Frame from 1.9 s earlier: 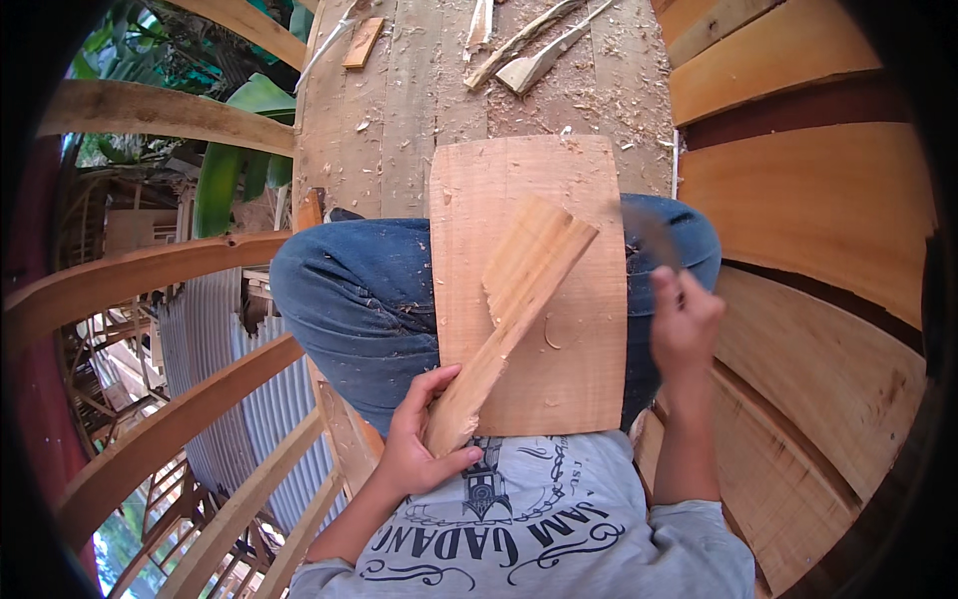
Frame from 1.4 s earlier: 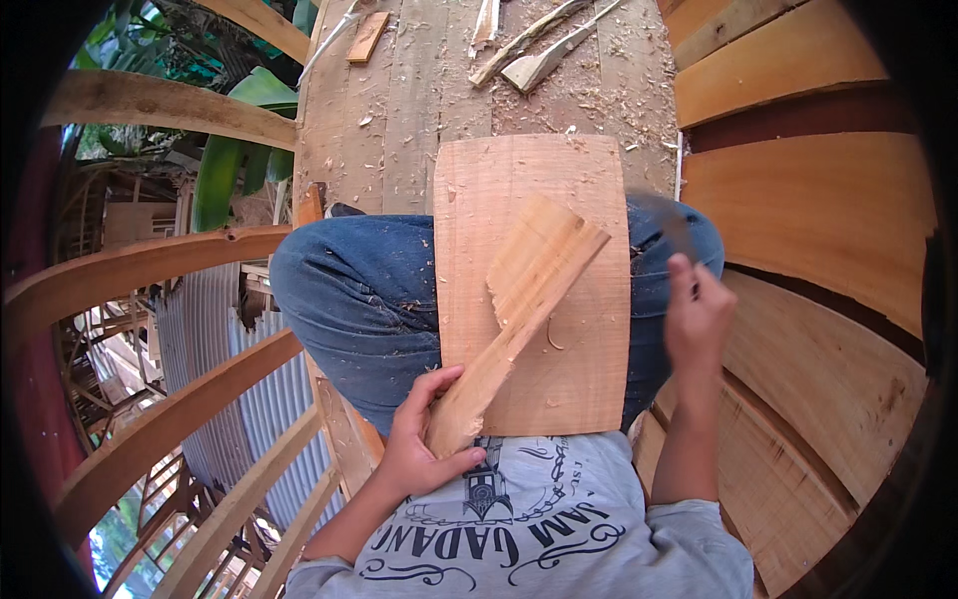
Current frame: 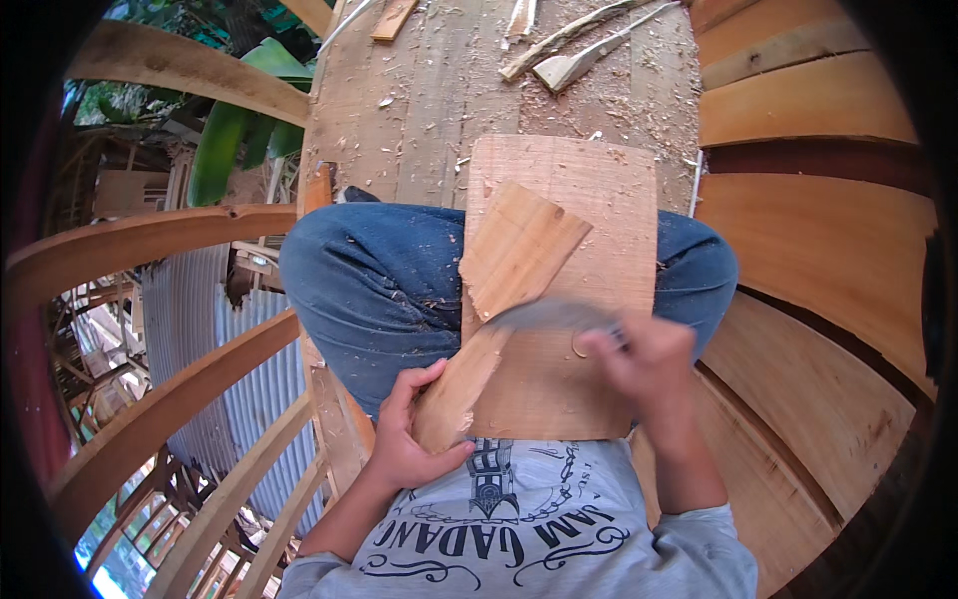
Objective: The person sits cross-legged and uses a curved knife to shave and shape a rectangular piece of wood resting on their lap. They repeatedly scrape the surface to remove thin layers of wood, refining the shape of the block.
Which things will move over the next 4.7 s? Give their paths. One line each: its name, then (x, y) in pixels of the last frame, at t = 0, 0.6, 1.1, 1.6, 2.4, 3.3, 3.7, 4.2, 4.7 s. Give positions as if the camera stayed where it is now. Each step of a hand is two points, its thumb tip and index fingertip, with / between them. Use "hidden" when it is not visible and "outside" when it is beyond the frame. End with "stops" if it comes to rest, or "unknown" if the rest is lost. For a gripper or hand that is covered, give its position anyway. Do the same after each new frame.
curved carving knife: (572, 314) (526, 311) (572, 277) (569, 244) (587, 227) (768, 184) (547, 324) (679, 178) (645, 214)
paddle-shaped wood piece: (493, 317) (470, 320) (483, 312) (483, 306) (488, 304) (486, 307) (490, 303) (500, 315) (507, 312)
right hand: (576, 338)/(625, 345) (530, 330)/(585, 334) (577, 305)/(622, 322) (559, 276)/(611, 291) (587, 246)/(623, 266) (723, 200)/(708, 243) (555, 341)/(596, 348) (686, 201)/(694, 246) (638, 227)/(668, 258)

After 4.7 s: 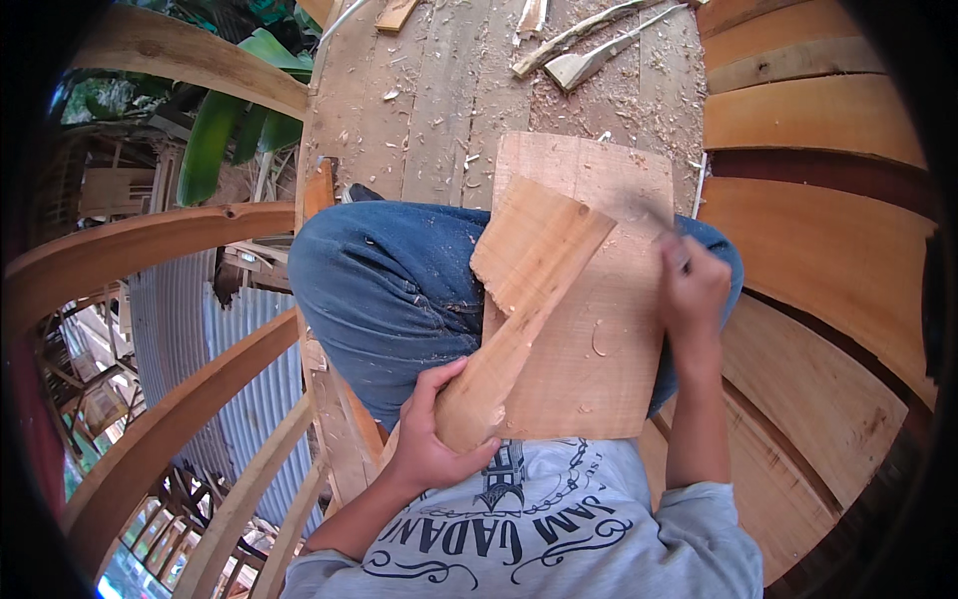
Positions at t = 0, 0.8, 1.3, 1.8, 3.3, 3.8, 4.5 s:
curved carving knife: (656, 219) (671, 244) (692, 231) (702, 203) (667, 204) (708, 203) (658, 192)
right hand: (651, 232)/(677, 261) (657, 273)/(672, 285) (685, 257)/(689, 276) (693, 235)/(700, 258) (660, 236)/(684, 266) (705, 233)/(714, 259) (662, 216)/(681, 244)

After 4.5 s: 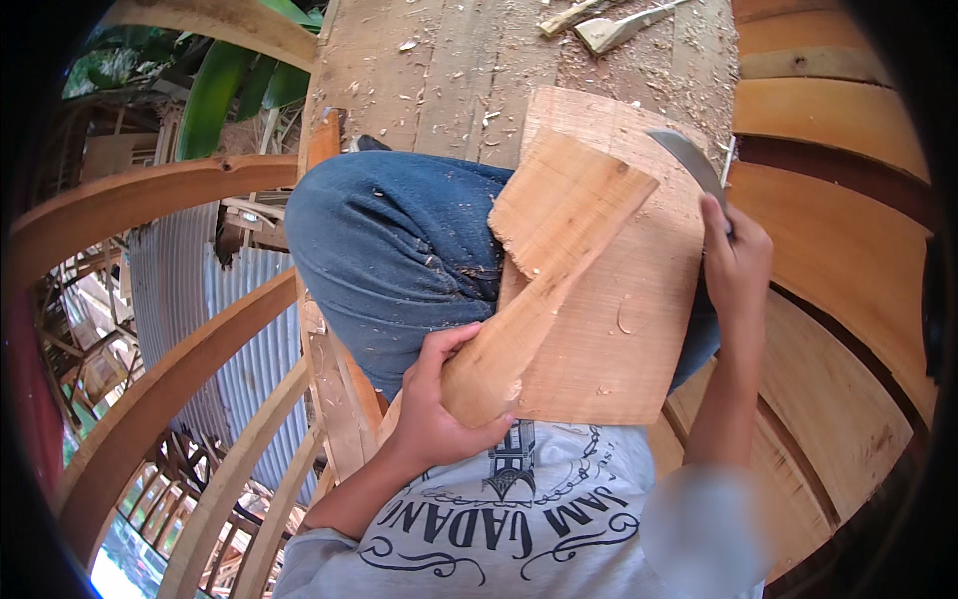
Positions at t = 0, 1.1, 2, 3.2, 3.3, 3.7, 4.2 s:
curved carving knife: (700, 169) (694, 231) (593, 249) (626, 193) (573, 250) (598, 216) (558, 272)
paddle-shaped wood piece: (542, 285) (520, 256) (526, 240) (524, 249) (528, 235) (524, 248) (520, 251)
left hand: (509, 414)/(476, 328) (490, 389)/(448, 307) (495, 394)/(452, 301) (493, 394)/(449, 307) (485, 406)/(447, 311) stops
right hand: (704, 195)/(718, 227) (674, 264)/(686, 280) (599, 266)/(646, 281) (612, 234)/(658, 259) (588, 273)/(636, 284) (615, 240)/(662, 259) (606, 249)/(653, 264)

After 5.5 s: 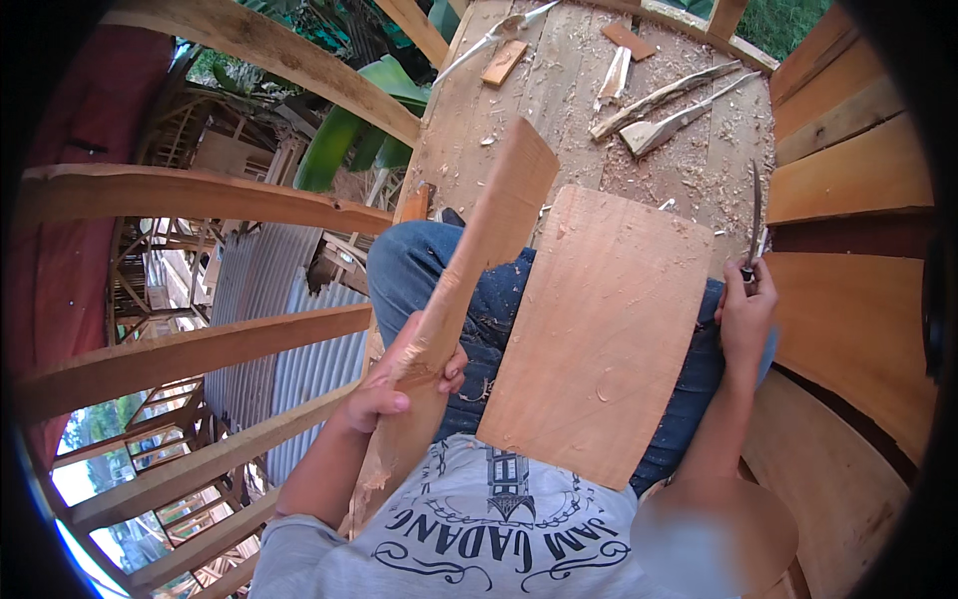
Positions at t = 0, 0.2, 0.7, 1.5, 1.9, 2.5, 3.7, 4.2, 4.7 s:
curved carving knife: (754, 232) (749, 235) (748, 232) (732, 247) (698, 280) (636, 291) (597, 333) (742, 228) (676, 271)
paddle-shaped wood piece: (446, 317) (499, 317) (541, 343) (550, 354) (543, 355) stops
left hand: (410, 406)/(459, 315) (425, 409)/(511, 321) (483, 403)/(548, 344) (487, 418)/(546, 361) (478, 417)/(548, 358) (470, 407)/(544, 356) (466, 398)/(543, 369) (467, 409)/(544, 373) (472, 403)/(552, 362)
right hand: (730, 258)/(732, 266) (729, 259)/(725, 266) (739, 262)/(724, 289) (720, 272)/(727, 310) (692, 308)/(706, 339) (644, 309)/(673, 336) (605, 351)/(651, 371) (738, 248)/(744, 289) (677, 286)/(710, 315)

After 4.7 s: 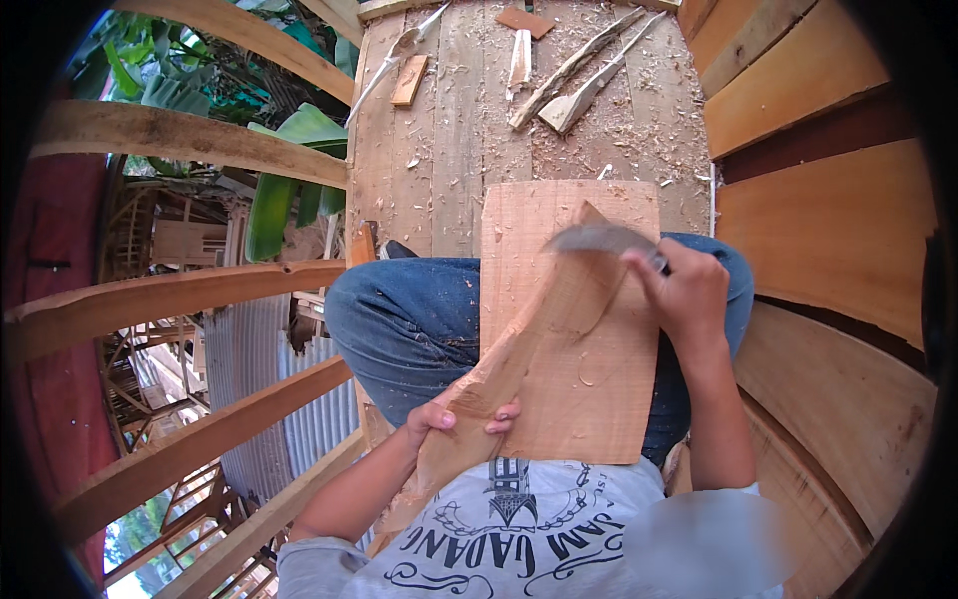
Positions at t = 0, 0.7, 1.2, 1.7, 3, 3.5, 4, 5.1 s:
curved carving knife: (617, 240) (625, 258) (675, 278) hidden hidden (593, 345) (595, 307) (640, 312)
paddle-shaped wood piece: (506, 359) (527, 373) (541, 377) (542, 381) (539, 386) (541, 381) (541, 368) (553, 380)
left hand: (452, 425)/(522, 362) (476, 444)/(529, 376) (488, 454)/(535, 385) (488, 459)/(534, 385) (497, 457)/(539, 386) (492, 454)/(537, 383) (483, 451)/(531, 384) (501, 471)/(537, 390)
right hand: (620, 255)/(665, 270) (626, 280)/(682, 291) (676, 302)/(690, 334) unknown

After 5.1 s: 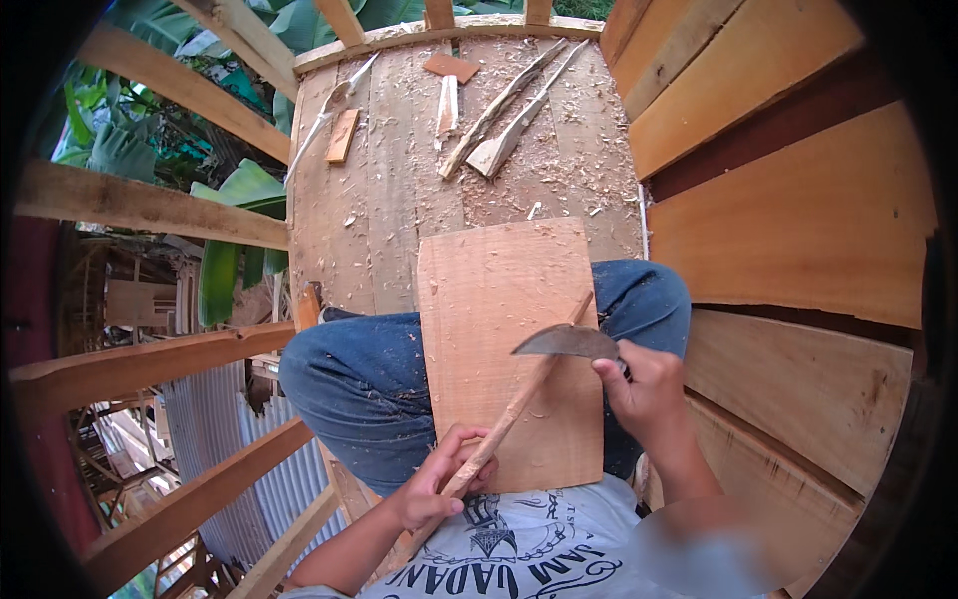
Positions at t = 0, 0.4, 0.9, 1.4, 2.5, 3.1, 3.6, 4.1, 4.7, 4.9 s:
curved carving knife: (581, 343) (539, 389) (556, 382) (637, 299) (518, 344) (501, 391) (508, 392) (648, 256) (545, 310) (484, 377)
paddle-shaped wood piece: (504, 419) (501, 427) (507, 428) (524, 426) (462, 387) (471, 383) (480, 386) (482, 388) (453, 385) (449, 376)
left hand: (468, 512)/(492, 431) (468, 504)/(492, 426) (472, 506)/(499, 429) (485, 514)/(506, 432) (460, 493)/(422, 428) (463, 494)/(429, 428) (465, 498)/(430, 432) (465, 497)/(425, 431) (460, 488)/(416, 425) (457, 486)/(415, 423)
right hand: (583, 370)/(625, 377) (557, 391)/(597, 392) (580, 363)/(611, 374) (636, 331)/(636, 368) (522, 375)/(565, 378) (517, 394)/(553, 395) (519, 399)/(564, 393) (639, 279)/(652, 307) (556, 347)/(577, 346) (536, 373)/(554, 374)

